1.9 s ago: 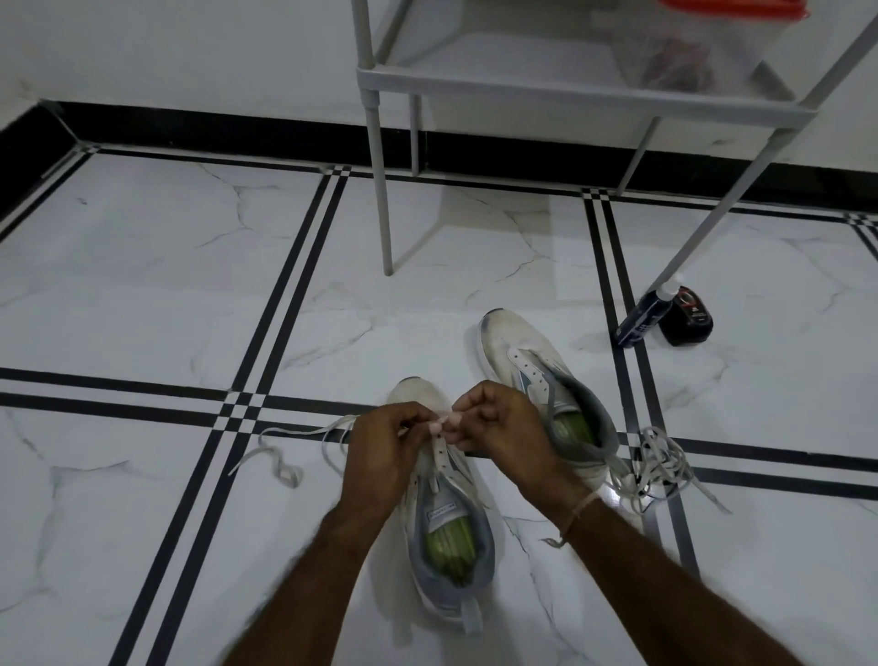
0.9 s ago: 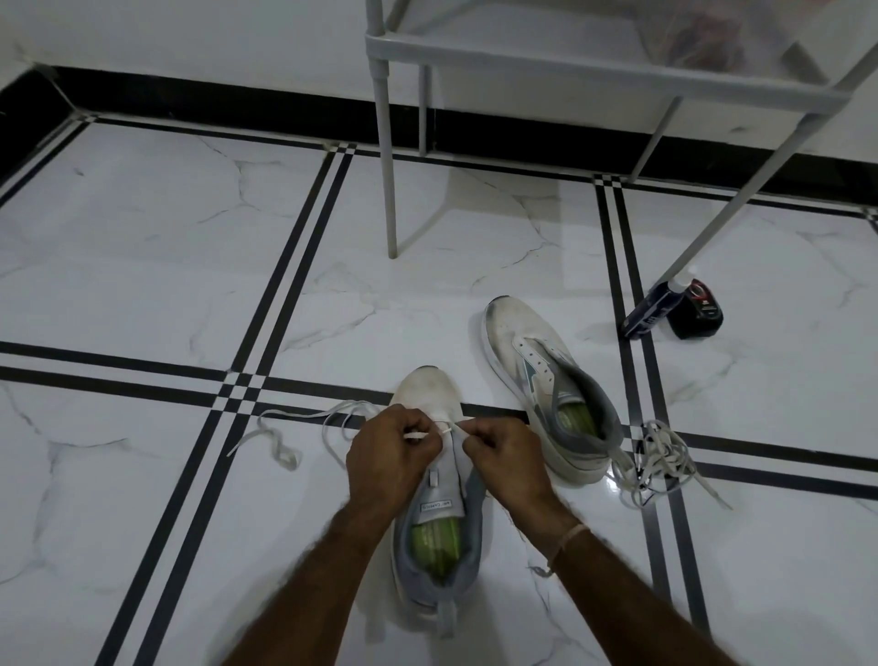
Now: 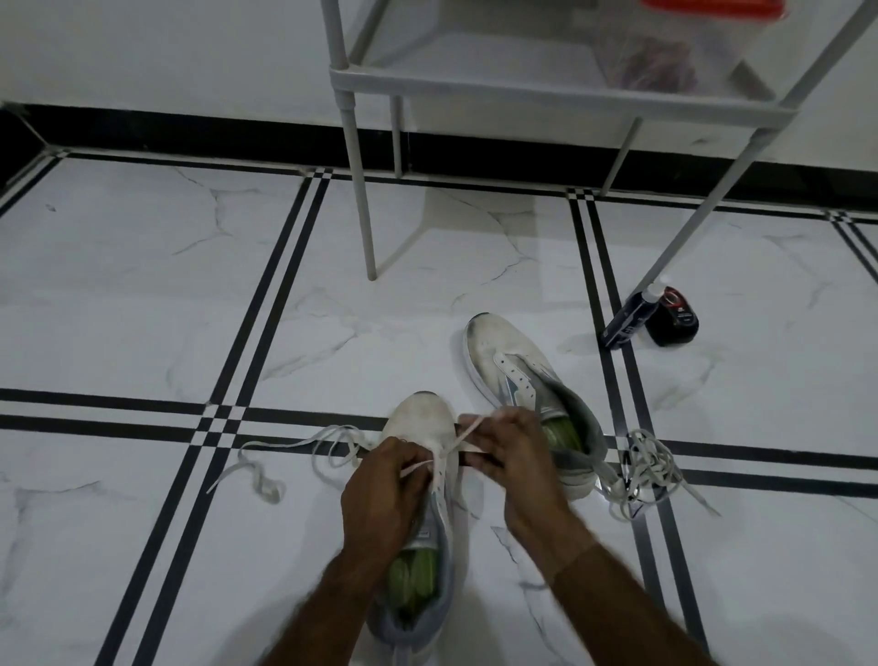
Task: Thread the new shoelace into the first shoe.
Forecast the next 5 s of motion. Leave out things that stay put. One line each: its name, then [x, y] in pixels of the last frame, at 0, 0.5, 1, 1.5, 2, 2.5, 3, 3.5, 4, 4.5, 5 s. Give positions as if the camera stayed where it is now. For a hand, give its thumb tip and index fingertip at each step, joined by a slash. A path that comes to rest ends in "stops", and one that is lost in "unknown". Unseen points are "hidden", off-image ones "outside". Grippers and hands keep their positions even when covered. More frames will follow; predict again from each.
white sneaker with green insole: [423, 529] [419, 528] [421, 529] [419, 530] [422, 514] [422, 514] [432, 515] [433, 514] [434, 511] [432, 561] [432, 561]
flat white shoelace: [359, 439] [415, 462] [435, 455] [439, 456] [416, 444] [419, 439] [389, 435] [403, 434] [418, 435] [456, 366] [487, 179]
left hand: [426, 465]/[426, 460] [426, 461]/[419, 457] [433, 475]/[402, 439] [423, 464]/[394, 455] [340, 457]/[359, 455] [344, 448]/[360, 441] [404, 432]/[394, 469] [414, 440]/[407, 465] [410, 440]/[406, 464] [412, 319]/[440, 330] outside
right hand: [489, 422]/[487, 425] [523, 390]/[519, 403] [510, 396]/[496, 408] [491, 410]/[499, 434] [508, 408]/[512, 423] [510, 405]/[504, 425] [467, 438]/[469, 396] [470, 458]/[464, 450] [460, 438]/[474, 462] [482, 316]/[463, 329] [557, 4]/[518, 3]

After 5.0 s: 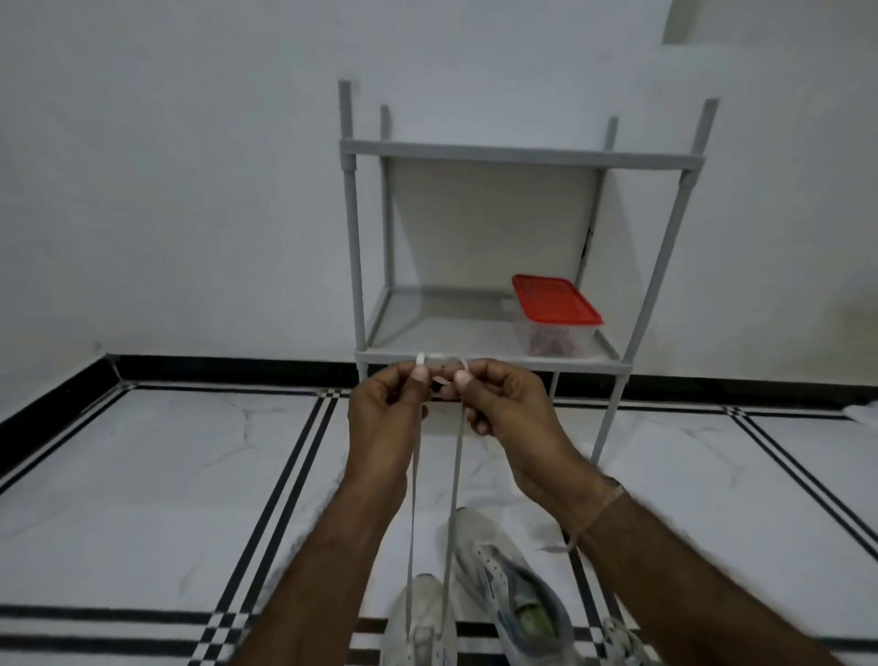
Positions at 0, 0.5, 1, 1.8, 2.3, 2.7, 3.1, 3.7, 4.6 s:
white sneaker with green insole: [423, 634] [423, 634] [423, 634] [423, 634] [423, 634] [423, 634] [423, 634] outside outside
flat white shoelace: [439, 439] [441, 376] [434, 320] [406, 401] [425, 470] [408, 516] [422, 535] [404, 560] [387, 592]
left hand: [425, 368]/[443, 366] [429, 275]/[441, 269] [428, 216]/[430, 212] [406, 316]/[426, 332] [417, 446]/[446, 457] [387, 448]/[410, 458] [373, 515]/[388, 517] [420, 616]/[408, 614] [364, 626]/[374, 634]
right hand: [461, 375]/[446, 373] [464, 288]/[449, 276] [451, 230]/[434, 223] [447, 291]/[436, 294] [428, 406]/[419, 414] [404, 531]/[399, 542] [425, 512]/[418, 526] [432, 638]/[454, 627] [442, 633]/[455, 658]

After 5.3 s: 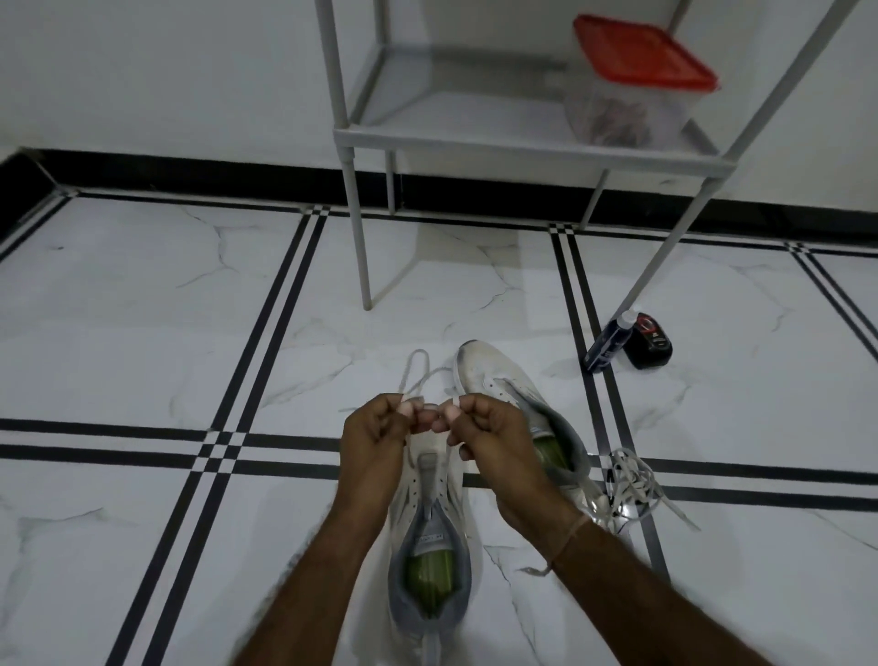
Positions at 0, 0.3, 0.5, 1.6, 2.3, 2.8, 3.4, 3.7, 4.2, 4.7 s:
flat white shoelace: [425, 391] [439, 376] [451, 325] outside outside [486, 81] [438, 310] [433, 329] [418, 379] [408, 416]
left hand: [411, 403]/[426, 409] [420, 311]/[441, 322] [427, 210]/[452, 222] unknown
right hand: [451, 408]/[440, 418] [469, 318]/[449, 327] [490, 221]/[466, 232] outside outside outside [462, 154]/[429, 179] [449, 303]/[421, 336] [458, 347]/[444, 357] [431, 453]/[434, 440]

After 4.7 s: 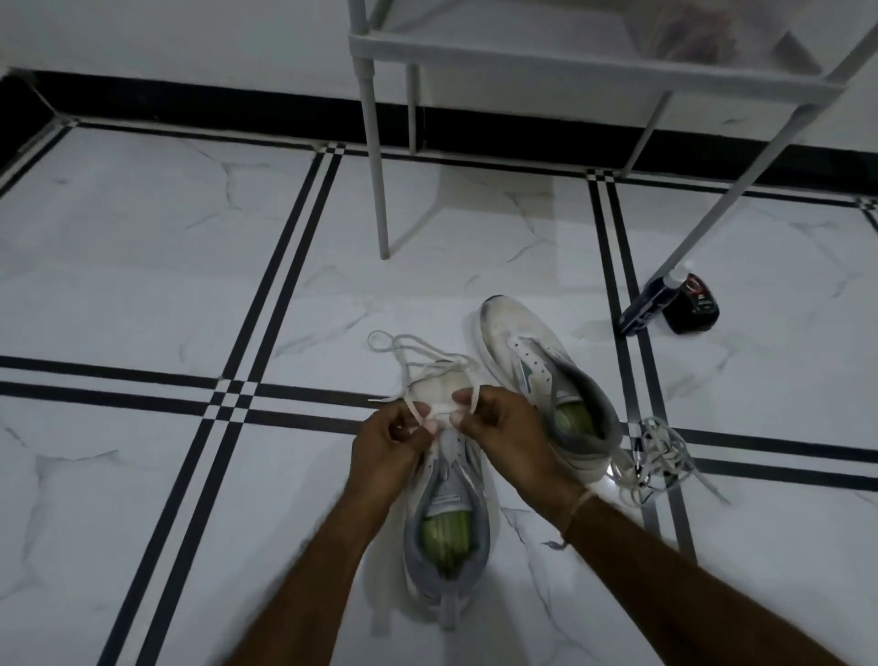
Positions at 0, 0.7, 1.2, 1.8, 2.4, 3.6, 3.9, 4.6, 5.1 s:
white sneaker with green insole: [444, 494] [448, 495] [453, 497] [436, 478] [436, 478] [447, 530] [459, 533] [463, 530] [469, 535]
flat white shoelace: [428, 373] [428, 375] [457, 384] [471, 369] [499, 382] [431, 423] [430, 440] [421, 446] [381, 444]
left hand: [436, 424]/[433, 417] [423, 428]/[422, 434] [476, 406]/[471, 430] [518, 367]/[531, 358] [505, 383]/[513, 411] [427, 462]/[425, 457] [427, 469]/[441, 465] [366, 434]/[378, 431] [318, 418]/[298, 415]
right hand: [451, 413]/[455, 399] [502, 384]/[486, 396] [524, 325]/[505, 324] [524, 317]/[505, 314] [529, 322]/[513, 322] [449, 455]/[450, 459] [448, 460]/[447, 457] [448, 479]/[457, 453] [453, 483]/[496, 416]

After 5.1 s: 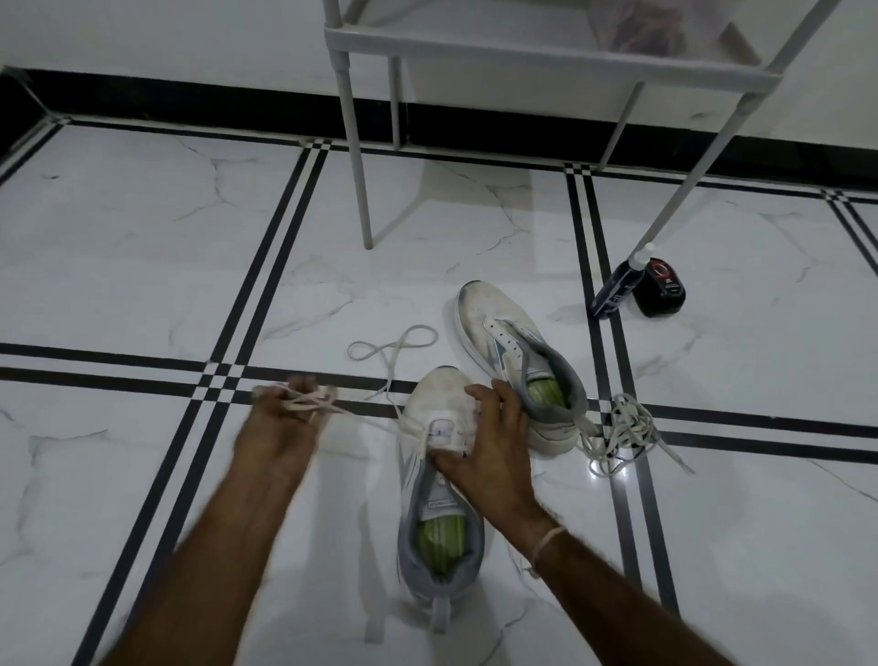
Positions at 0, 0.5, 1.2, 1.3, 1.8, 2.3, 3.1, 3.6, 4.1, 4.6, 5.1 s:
flat white shoelace: [359, 415] [374, 441] [383, 401] [391, 395] [395, 382] [400, 375] [346, 409] [338, 420] [346, 426] [354, 424] [418, 441]
left hand: [299, 390]/[279, 386] [298, 419]/[295, 421] [406, 419]/[403, 433] [408, 407]/[415, 420] [360, 372]/[375, 395] [377, 373]/[384, 395] [436, 418]/[437, 411] [426, 436]/[421, 433] [438, 445]/[431, 441] [443, 441]/[437, 447] [438, 446]/[425, 435]
right hand: [428, 452]/[469, 389] [438, 458]/[470, 402] [450, 423]/[472, 398] [431, 417]/[443, 399] [531, 320]/[519, 332] [495, 360]/[478, 367] [437, 411]/[439, 410] [430, 468]/[441, 439] [454, 449]/[442, 444] [462, 434]/[457, 445] [457, 433]/[465, 426]

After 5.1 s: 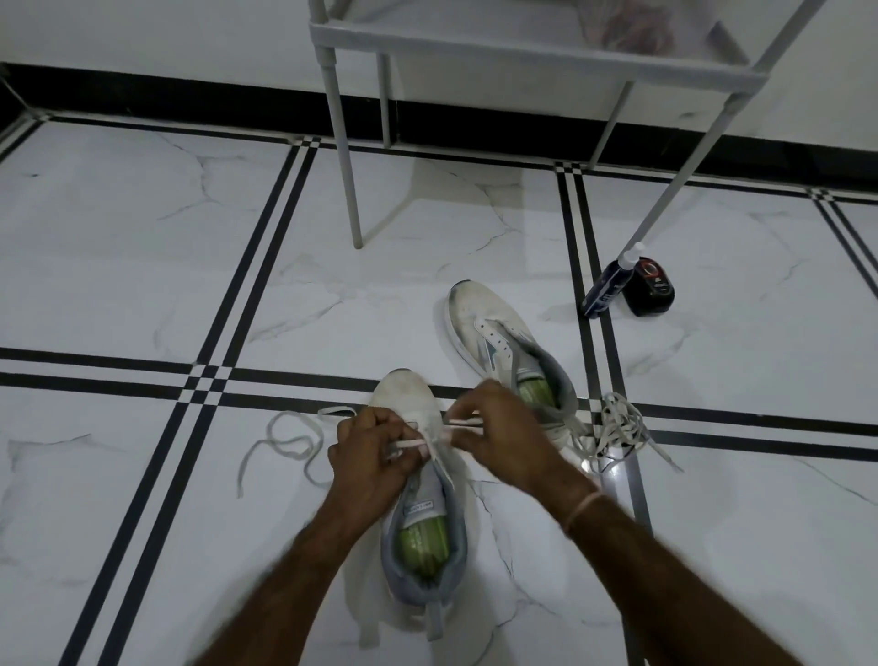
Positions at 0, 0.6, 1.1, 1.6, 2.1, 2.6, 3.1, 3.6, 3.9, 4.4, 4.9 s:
white sneaker with green insole: [421, 499] [419, 505] [419, 512] [427, 504] [421, 496] [427, 494] [432, 494] [436, 490] stops
flat white shoelace: [407, 442] [410, 443] [415, 448] [418, 444] [405, 450] [410, 444] [374, 448] [379, 449] [404, 445] stops
left hand: [428, 448]/[415, 436] [427, 458]/[411, 431] [431, 477]/[394, 426] [435, 463]/[406, 430] [394, 448]/[396, 465] [403, 445]/[406, 464] [289, 389]/[292, 387] [316, 391]/[319, 403] [396, 436]/[399, 460] [377, 438]/[379, 475] [378, 428]/[396, 450]
right hand: [447, 434]/[455, 427] [425, 441]/[442, 454] [423, 473]/[456, 467] [484, 389]/[496, 350] [419, 453]/[417, 452] [411, 447]/[415, 445] [417, 466]/[440, 411] [428, 458]/[452, 461] [443, 443]/[457, 456] [458, 447]/[463, 456] [453, 446]/[461, 452]

